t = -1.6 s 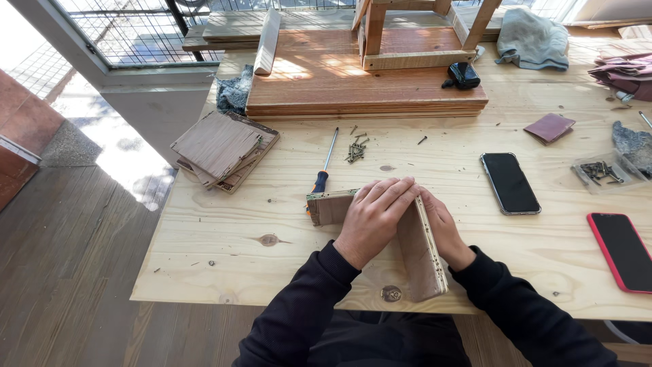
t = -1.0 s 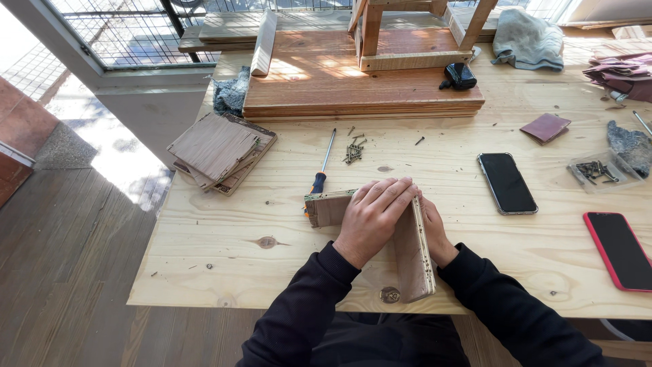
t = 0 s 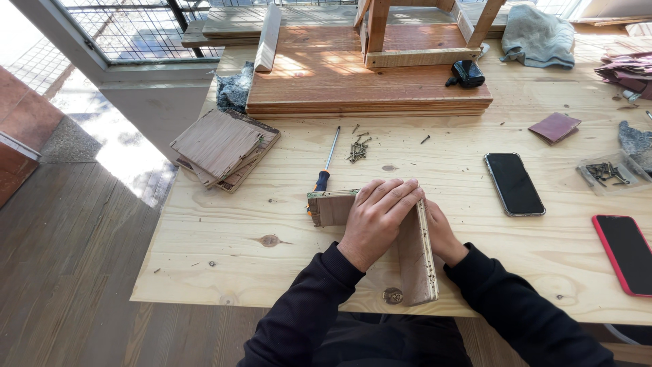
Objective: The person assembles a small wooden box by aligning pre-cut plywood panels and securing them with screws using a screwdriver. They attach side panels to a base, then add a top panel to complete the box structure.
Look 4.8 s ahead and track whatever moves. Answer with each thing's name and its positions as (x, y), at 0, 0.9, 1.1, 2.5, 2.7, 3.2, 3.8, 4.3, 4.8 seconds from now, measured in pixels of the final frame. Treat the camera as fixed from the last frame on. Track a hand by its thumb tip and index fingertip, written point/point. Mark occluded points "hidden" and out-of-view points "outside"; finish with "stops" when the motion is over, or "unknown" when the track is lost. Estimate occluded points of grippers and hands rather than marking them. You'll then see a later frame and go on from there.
right hand: (421, 188)/(400, 207) (361, 150)/(356, 147) (366, 143)/(361, 137) (433, 183)/(418, 196) (424, 184)/(415, 205) (427, 186)/(417, 195) (428, 186)/(419, 202) (434, 183)/(420, 202) (355, 161)/(357, 156)

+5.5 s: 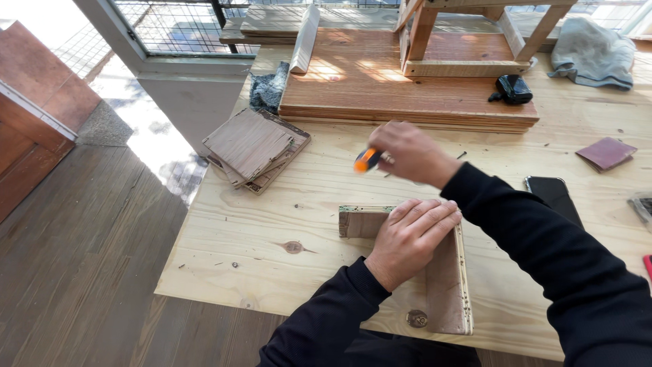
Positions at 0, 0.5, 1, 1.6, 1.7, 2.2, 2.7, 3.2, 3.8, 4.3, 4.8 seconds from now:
blue and orange screwdriver: (373, 157) (584, 180) (573, 229) (564, 228) (564, 228) (556, 230) (551, 226) (554, 226) stops
left hand: (442, 225)/(460, 216) (444, 222)/(463, 215) (436, 222)/(462, 215) (438, 220)/(463, 215) (437, 221)/(463, 215) (437, 221)/(463, 215) (438, 222)/(463, 215) (437, 222)/(462, 216) (437, 222)/(462, 217) (437, 223)/(462, 216) (437, 219)/(455, 204)
right hand: (377, 162)/(369, 148) (601, 169)/outside (608, 223)/outside (596, 221)/(648, 233) (596, 221)/(648, 233) (637, 227)/(620, 234) (622, 228)/(613, 214) (629, 235)/(616, 217) (640, 236)/(624, 219) (641, 224)/(626, 219) (649, 225)/(623, 217)

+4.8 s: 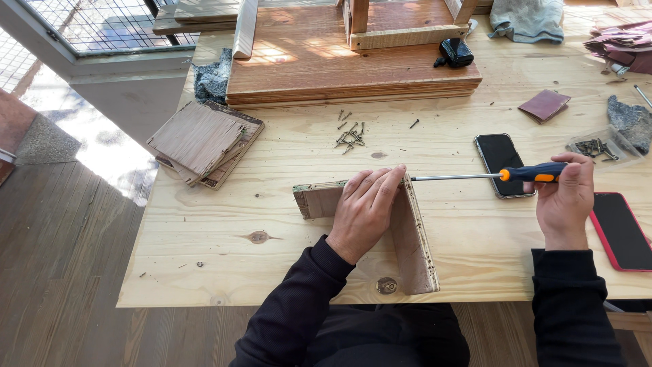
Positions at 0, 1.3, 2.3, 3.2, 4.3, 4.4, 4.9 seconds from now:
plywood panel with green-stained edge: (331, 199) (333, 198) (348, 199) stops
blue and orange screwdriver: (502, 175) (486, 169) (446, 183) (435, 187) stops
left hand: (389, 186)/(403, 168) (390, 191)/(411, 177) (327, 144)/(332, 133) (357, 147)/(357, 146) (361, 149)/(359, 150) (360, 149)/(359, 149) (363, 145)/(367, 143)
right hand: (579, 164)/(559, 161) (539, 164)/(549, 172) (462, 200)/(467, 187) (456, 204)/(455, 186) (456, 205)/(454, 189) (455, 205)/(453, 191) (460, 201)/(456, 188)

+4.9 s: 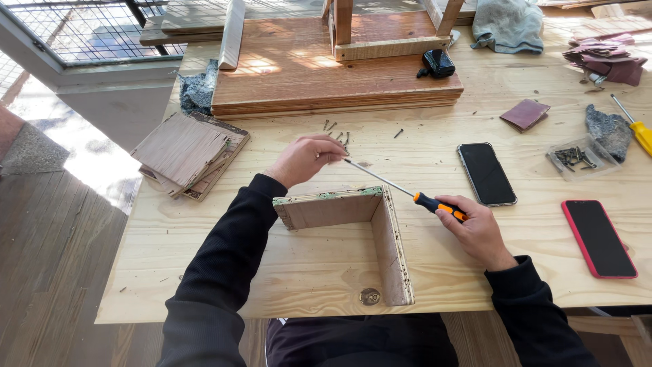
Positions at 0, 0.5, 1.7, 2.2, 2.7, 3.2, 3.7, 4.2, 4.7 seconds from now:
plywood panel with green-stained edge: (329, 209) (329, 209) (292, 201) (271, 195) stops
plywood panel with speckled edge: (391, 247) (391, 247) (349, 236) (324, 230) (328, 230) stops
blue and orange screwdriver: (416, 197) (451, 179) (487, 194) (435, 191) (434, 195) (424, 201) (423, 199) (416, 196) (415, 197)
small metal screw: (340, 157) (386, 114) (385, 181) (338, 194) (342, 194) (340, 204) stops
left hand: (343, 156)/(347, 154) (264, 154)/(272, 150) (262, 215)/(262, 206) (249, 212)/(246, 198) (251, 212)/(249, 199) stops
right hand: (440, 211)/(437, 197) (477, 205)/(481, 193) (547, 185)/(522, 193) (487, 177)/(470, 187) (481, 183)/(463, 192) (472, 184)/(459, 194) (469, 181)/(455, 192) (463, 175)/(456, 184) (459, 189)/(453, 187)

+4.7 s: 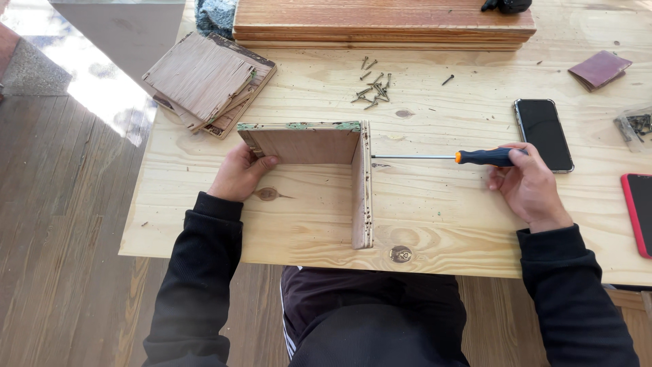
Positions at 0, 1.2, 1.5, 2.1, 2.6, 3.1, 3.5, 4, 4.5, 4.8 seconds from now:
right hand: (513, 152)/(505, 150) (522, 141)/(505, 149) (524, 141)/(506, 150) (507, 144)/(500, 152) (511, 157)/(509, 141) (511, 160)/(513, 139) (513, 158)/(507, 138) (505, 162)/(511, 134) (504, 152)/(503, 139) (511, 152)/(502, 140)

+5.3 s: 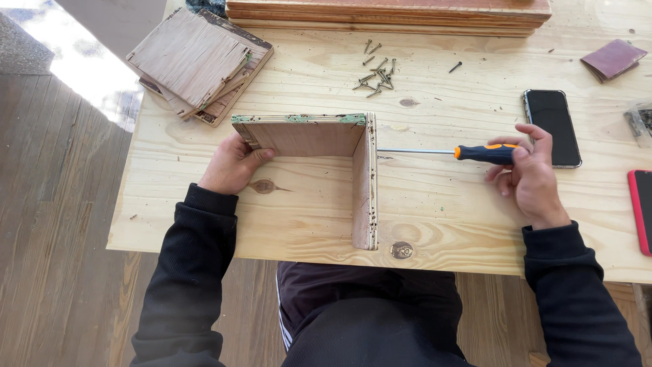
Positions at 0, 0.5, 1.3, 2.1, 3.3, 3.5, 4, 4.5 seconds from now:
right hand: (519, 145)/(519, 132) (508, 153)/(519, 136) (515, 148)/(515, 134) (509, 154)/(521, 145) (508, 149)/(509, 135) (502, 156)/(511, 131) (506, 159)/(512, 133) (508, 152)/(511, 135)

